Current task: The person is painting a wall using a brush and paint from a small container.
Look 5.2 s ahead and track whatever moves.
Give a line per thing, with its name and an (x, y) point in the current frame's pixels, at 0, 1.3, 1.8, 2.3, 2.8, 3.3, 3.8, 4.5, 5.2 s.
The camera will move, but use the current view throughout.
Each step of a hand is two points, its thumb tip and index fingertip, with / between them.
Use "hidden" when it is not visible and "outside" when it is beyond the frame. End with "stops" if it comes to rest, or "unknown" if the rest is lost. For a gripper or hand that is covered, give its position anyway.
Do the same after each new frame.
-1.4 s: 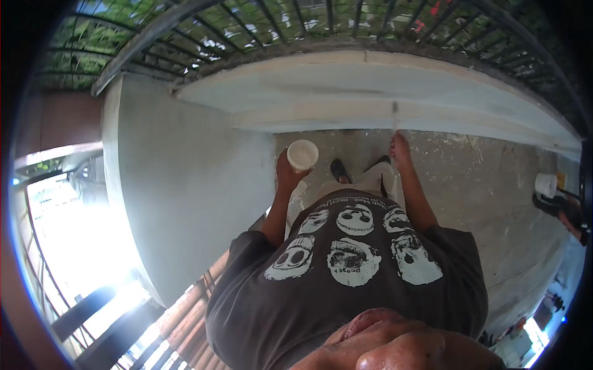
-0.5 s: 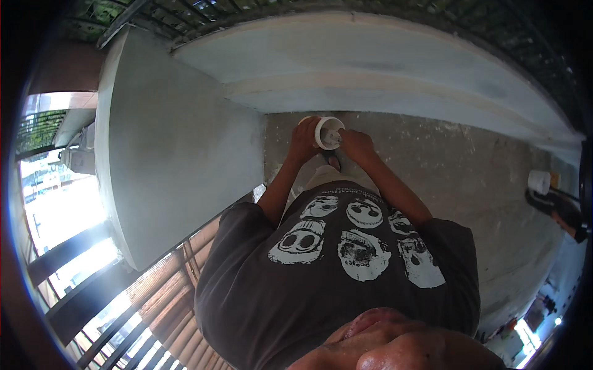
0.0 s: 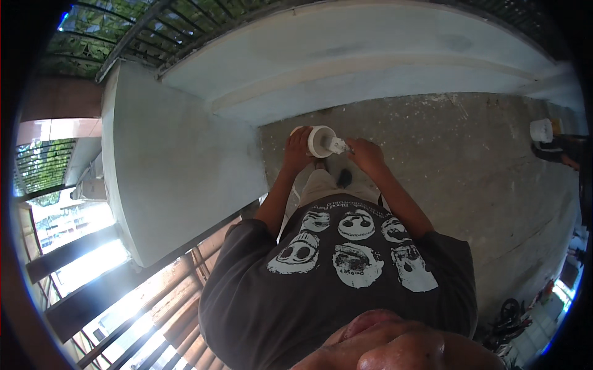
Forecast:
small white paint container: (320, 142) (295, 148) (310, 140) (288, 144) (251, 140) (228, 157) (226, 188) (233, 179) (235, 183)
paintbrush: (339, 146) (329, 151) (336, 149) (319, 140) (281, 137) (297, 94) (223, 117) (234, 107) (231, 112)
left hand: (318, 155)/(311, 129) (296, 162)/(283, 138) (309, 154)/(299, 128) (291, 159)/(274, 136) (258, 151)/(237, 133) (237, 167)/(216, 156) (238, 193)/(218, 184) (244, 186)/(222, 175) (245, 190)/(223, 180)
right hand: (349, 154)/(350, 145) (343, 152)/(343, 157) (349, 159)/(351, 150) (339, 149)/(342, 144) (296, 136)/(298, 141) (292, 108)/(292, 112) (231, 126)/(235, 124) (242, 115)/(246, 114) (238, 119)/(243, 120)

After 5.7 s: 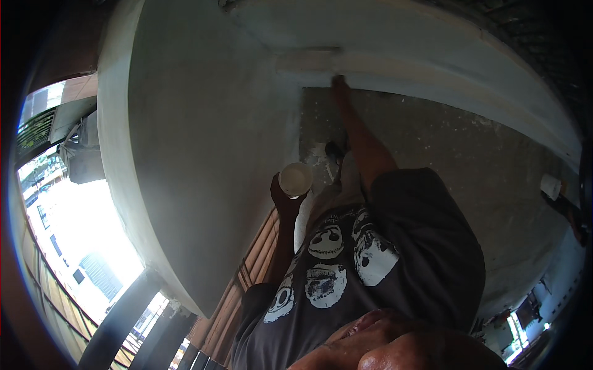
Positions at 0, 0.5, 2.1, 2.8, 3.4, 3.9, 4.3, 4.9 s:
small white paint container: (295, 180) (293, 181) (308, 152) (315, 133) (324, 127) (305, 142) (309, 140) (323, 126)
paintbrush: (337, 63) (386, 72) (426, 127) (423, 155) (440, 149) (441, 93) (342, 79) (395, 72)
left hand: (308, 190)/(282, 172) (307, 190)/(281, 174) (320, 168)/(294, 144) (325, 151)/(308, 126) (331, 145)/(311, 119) (320, 159)/(293, 134) (329, 155)/(300, 132) (342, 143)/(320, 117)
right hand: (332, 78)/(335, 76) (374, 84)/(375, 84) (427, 142)/(426, 143) (423, 165)/(420, 170) (435, 158)/(434, 157) (431, 99)/(425, 99) (355, 92)/(355, 91) (394, 86)/(391, 85)

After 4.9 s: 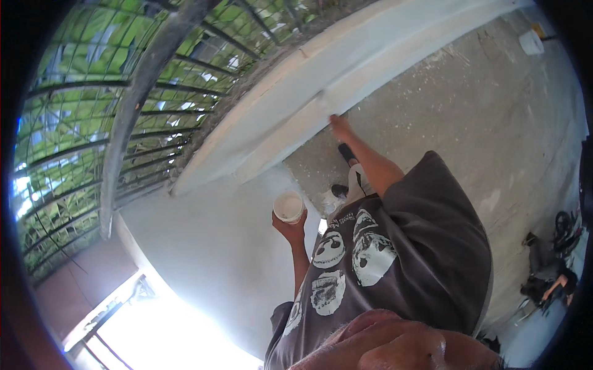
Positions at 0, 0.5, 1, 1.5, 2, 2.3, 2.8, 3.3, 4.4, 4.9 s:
small white paint container: (288, 207) (289, 203) (291, 192) (291, 199) (289, 200) (292, 194) (288, 201) (286, 203) (296, 200) (294, 198)
paintbrush: (327, 105) (330, 118) (307, 186) (295, 195) (301, 195) (304, 184) (298, 193) (298, 187) (298, 196) (301, 190)
left hand: (309, 209)/(282, 201) (305, 211)/(278, 203) (305, 199)/(280, 190) (301, 201)/(277, 200) (300, 201)/(275, 202) (302, 198)/(275, 195) (298, 204)/(274, 202) (296, 203)/(275, 207) (310, 200)/(285, 207) (308, 199)/(283, 206)
right hand: (333, 118)/(333, 117) (336, 125)/(342, 127) (320, 188)/(321, 177) (307, 194)/(298, 189) (309, 190)/(306, 184) (313, 177)/(316, 172) (310, 188)/(307, 180) (312, 179)/(305, 174) (307, 187)/(304, 182) (312, 179)/(304, 177)

